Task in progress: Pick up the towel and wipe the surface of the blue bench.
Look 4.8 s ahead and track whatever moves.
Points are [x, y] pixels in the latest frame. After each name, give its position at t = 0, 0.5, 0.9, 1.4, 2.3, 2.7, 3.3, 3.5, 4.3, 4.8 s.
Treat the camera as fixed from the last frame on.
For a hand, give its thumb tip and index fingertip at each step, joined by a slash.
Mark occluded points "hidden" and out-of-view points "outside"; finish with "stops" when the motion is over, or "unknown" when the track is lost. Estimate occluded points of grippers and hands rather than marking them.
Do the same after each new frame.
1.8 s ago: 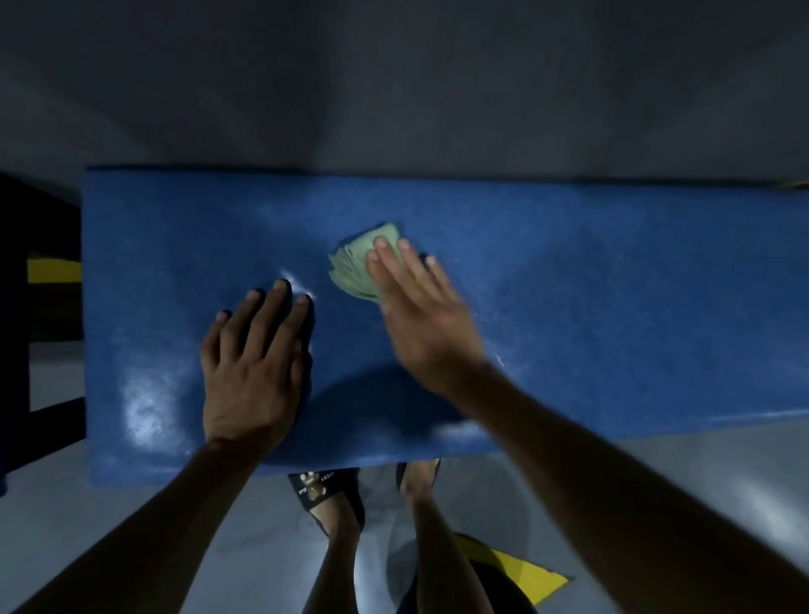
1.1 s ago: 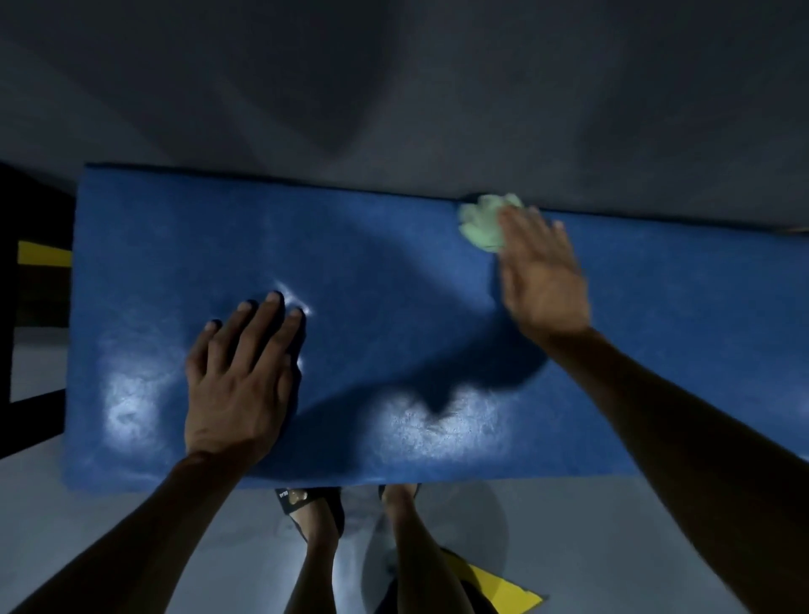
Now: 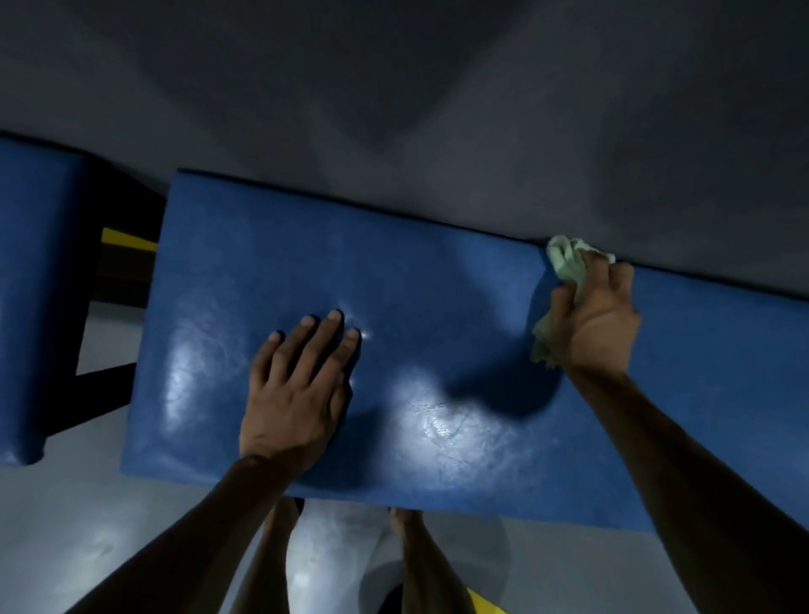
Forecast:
light green towel: [566, 279] [390, 254] [405, 228] [488, 253] [470, 327] [293, 374] [361, 419] [500, 433] [381, 441] [387, 437]
left hand: [336, 373]/[344, 328] [292, 352]/[310, 307] [227, 308]/[233, 257] [230, 308]/[233, 257] [232, 307]/[234, 260] [226, 308]/[232, 259] [229, 340]/[245, 299] [205, 379]/[221, 337] [141, 417]/[162, 372] [114, 404]/[141, 357]
right hand: [566, 285]/[585, 261] [397, 280]/[391, 230] [376, 260]/[397, 223] [463, 282]/[496, 244] [474, 359]/[484, 302] [316, 411]/[300, 360] [378, 454]/[372, 408] [481, 469]/[516, 428] [352, 470]/[386, 433] [371, 470]/[407, 433]

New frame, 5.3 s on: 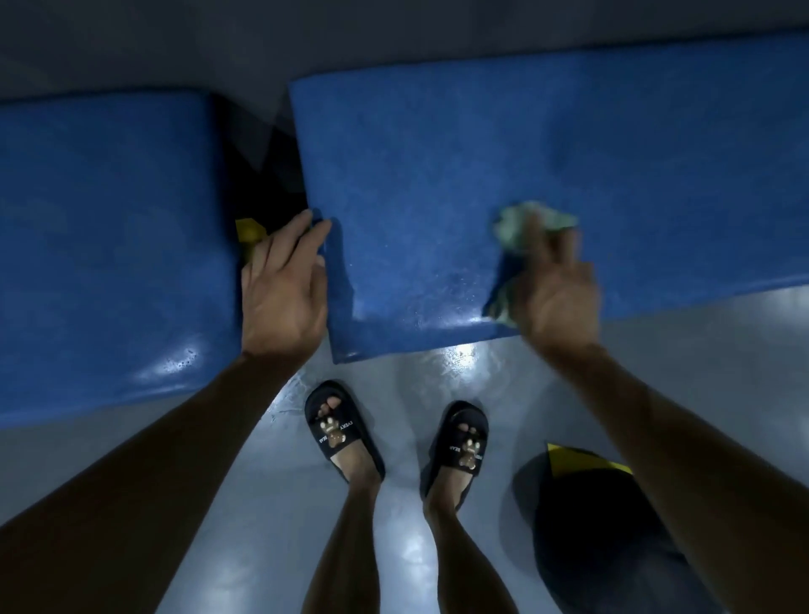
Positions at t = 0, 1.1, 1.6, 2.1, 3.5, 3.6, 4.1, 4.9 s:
light green towel: [521, 241] [526, 168] [512, 124] [513, 83] [295, 131] [290, 116] [301, 191] [280, 170]
left hand: [315, 259]/[322, 220] [283, 205]/[291, 172] [299, 186]/[298, 144] [310, 173]/[302, 144] [256, 165]/[259, 142] [255, 171]/[256, 146] [244, 189]/[247, 165] [238, 218]/[243, 191]
right hand: [528, 271]/[536, 212] [525, 189]/[543, 132] [511, 151]/[523, 87] [519, 100]/[518, 51] [329, 133]/[290, 130] [331, 104]/[291, 112] [329, 183]/[297, 188] [313, 169]/[281, 170]

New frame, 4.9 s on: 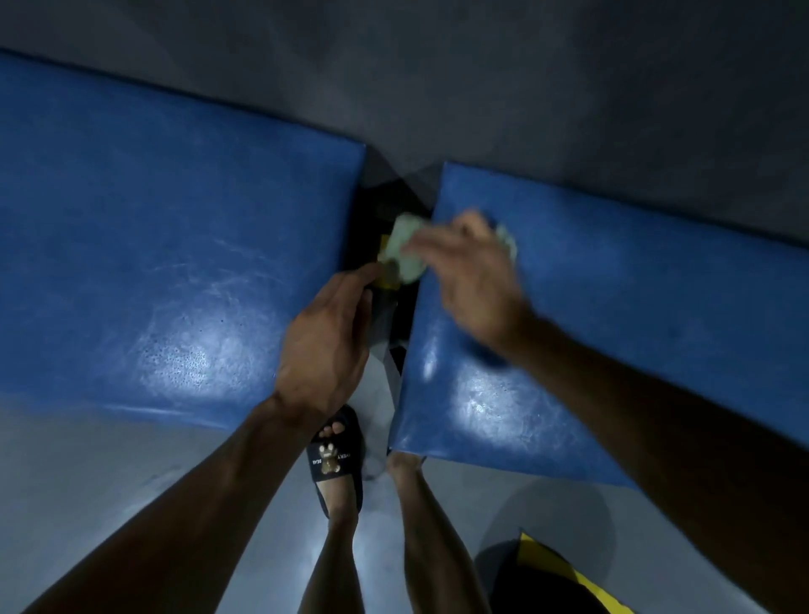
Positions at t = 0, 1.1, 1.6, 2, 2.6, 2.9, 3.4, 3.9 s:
light green towel: [410, 248] [383, 379] [507, 396] [410, 441] [349, 440] [341, 404] [311, 386] [232, 369]
left hand: [363, 295]/[373, 265] [347, 393]/[364, 360] [342, 421]/[354, 381] [274, 494]/[293, 450] [136, 460]/[167, 423] [77, 420]/[106, 375] [25, 364]/[44, 314] [36, 357]/[56, 314]
right hand: [442, 259]/[411, 248] [418, 404]/[385, 374] [533, 433]/[531, 393] [447, 469]/[422, 434] [355, 453]/[352, 419] [318, 407]/[339, 399] [303, 402]/[318, 399] [231, 396]/[247, 361]

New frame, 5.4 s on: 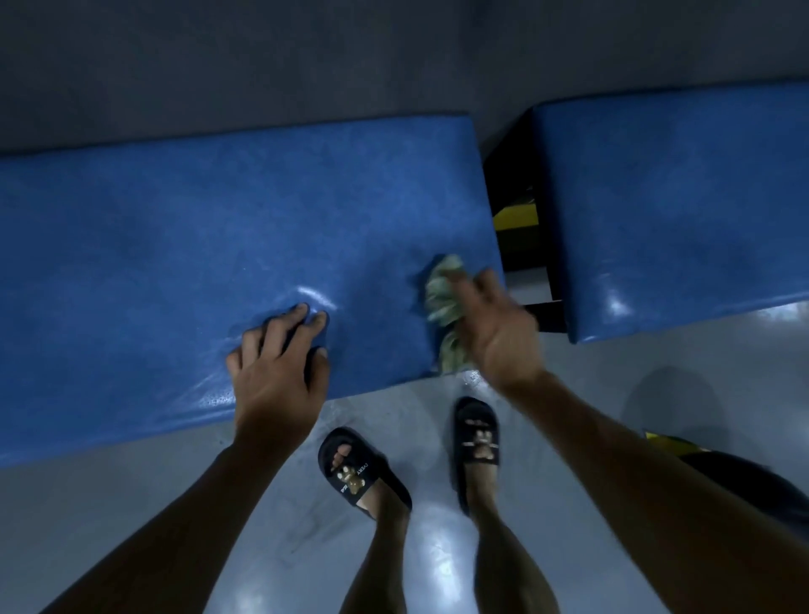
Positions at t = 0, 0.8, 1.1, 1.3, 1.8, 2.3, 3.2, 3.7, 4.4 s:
light green towel: [445, 304] [390, 233] [469, 173] [396, 178] [377, 143] [408, 127] [466, 132] [449, 231] [455, 229]
left hand: [318, 350]/[316, 320] [301, 285]/[285, 224] [302, 284]/[289, 221] [303, 283]/[289, 218] [304, 280]/[287, 218] [305, 280]/[287, 213] [307, 279]/[288, 212] [309, 280]/[288, 214] [307, 285]/[286, 218]
right hand: [462, 311]/[452, 274] [403, 270]/[396, 224] [486, 193]/[476, 140] [411, 214]/[396, 170] [388, 188]/[376, 141] [421, 155]/[408, 117] [496, 159]/[470, 125] [478, 231]/[442, 216] [475, 246]/[456, 211]

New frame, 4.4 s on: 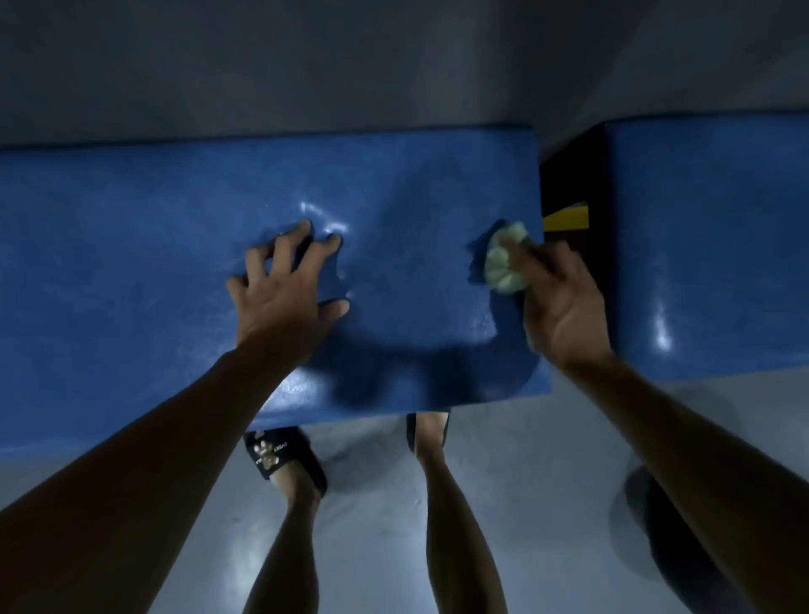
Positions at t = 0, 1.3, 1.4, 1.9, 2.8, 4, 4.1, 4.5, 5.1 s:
light green towel: [506, 258] [309, 358] [414, 309] [318, 295] [323, 167] [353, 182] [299, 176] [99, 166] [67, 215]
left hand: [345, 304]/[330, 234] [240, 320]/[237, 266] [240, 320]/[236, 267] [240, 317]/[237, 264] [243, 319]/[235, 266] [96, 307]/[74, 251] [100, 303]/[77, 248] [97, 300]/[78, 244] [91, 304]/[75, 266]
right hand: [525, 278]/[509, 239] [314, 360]/[313, 320] [401, 318]/[427, 262] [318, 311]/[320, 252] [337, 196]/[333, 127] [359, 189]/[369, 157] [299, 180]/[305, 143] [115, 183]/[107, 146] [83, 258]/[78, 212]

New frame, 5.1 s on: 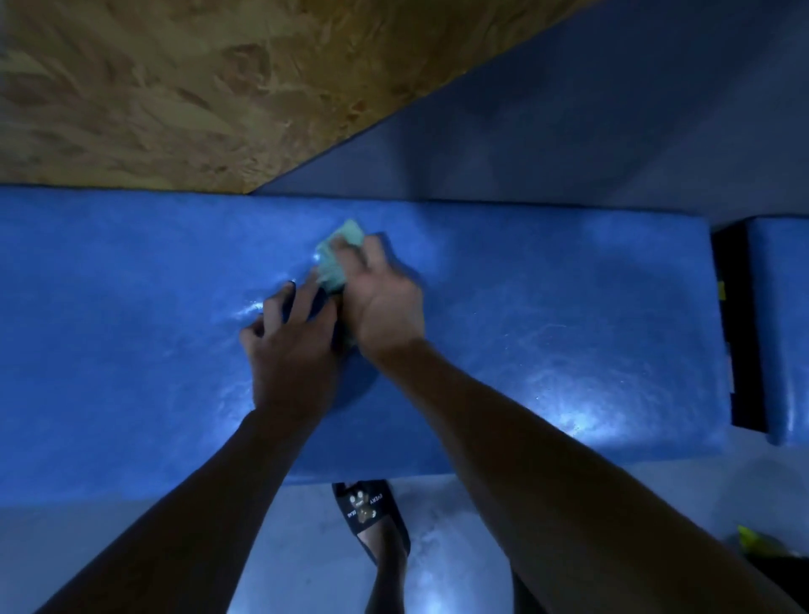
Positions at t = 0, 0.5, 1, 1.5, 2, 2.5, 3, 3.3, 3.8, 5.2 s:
light green towel: [338, 256] [482, 275] [544, 311] [528, 355] [476, 429] [432, 460] [597, 405] [427, 437] [363, 421] [247, 427]
left hand: [346, 337]/[332, 301] [348, 334]/[344, 287] [348, 333]/[345, 289] [355, 362]/[365, 316] [381, 423]/[380, 373] [374, 413]/[376, 371] [372, 411]/[381, 368] [342, 429]/[368, 374] [252, 422]/[255, 368] [230, 403]/[237, 351]
right hand: [343, 294]/[344, 254] [480, 295]/[494, 244] [556, 328]/[567, 274] [539, 377]/[538, 320] [498, 448]/[476, 399] [456, 494]/[438, 441] [597, 428]/[613, 378] [444, 468]/[431, 412] [375, 451]/[376, 398] [252, 459]/[249, 399]

